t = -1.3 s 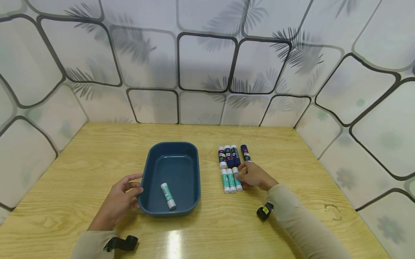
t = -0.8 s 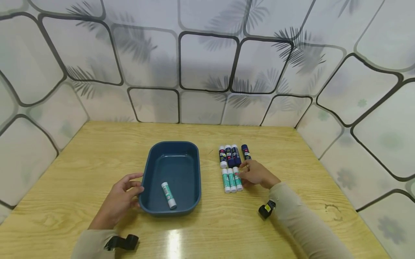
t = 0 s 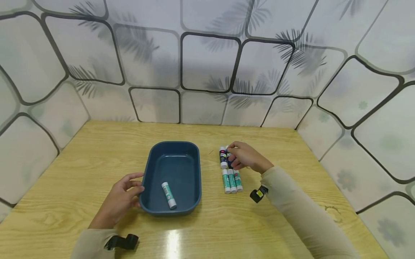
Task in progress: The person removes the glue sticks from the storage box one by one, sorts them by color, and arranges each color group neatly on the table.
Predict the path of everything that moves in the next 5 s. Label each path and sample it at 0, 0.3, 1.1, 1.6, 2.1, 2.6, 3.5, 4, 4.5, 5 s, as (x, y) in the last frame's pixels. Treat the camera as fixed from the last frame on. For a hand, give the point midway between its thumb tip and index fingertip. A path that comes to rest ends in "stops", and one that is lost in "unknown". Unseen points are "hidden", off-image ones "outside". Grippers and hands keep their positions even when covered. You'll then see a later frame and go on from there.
green and white glue stick: (169, 196) (169, 196) (169, 196) (169, 196) (169, 196) (169, 196) (161, 182) (157, 184) (160, 180) (168, 168)
right hand: (227, 150) (216, 147) (187, 148) (173, 154) (163, 170) (163, 181) (161, 172) (158, 177) (159, 176) (166, 166)

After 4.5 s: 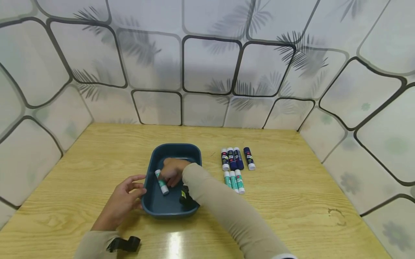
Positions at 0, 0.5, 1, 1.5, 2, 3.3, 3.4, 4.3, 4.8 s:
green and white glue stick: (161, 182) (170, 170) (181, 159) (198, 156) (220, 156) (249, 169) (249, 171) (247, 179) (247, 179)
right hand: (161, 178) (167, 168) (179, 155) (195, 149) (216, 149) (248, 162) (249, 164) (247, 172) (245, 173)

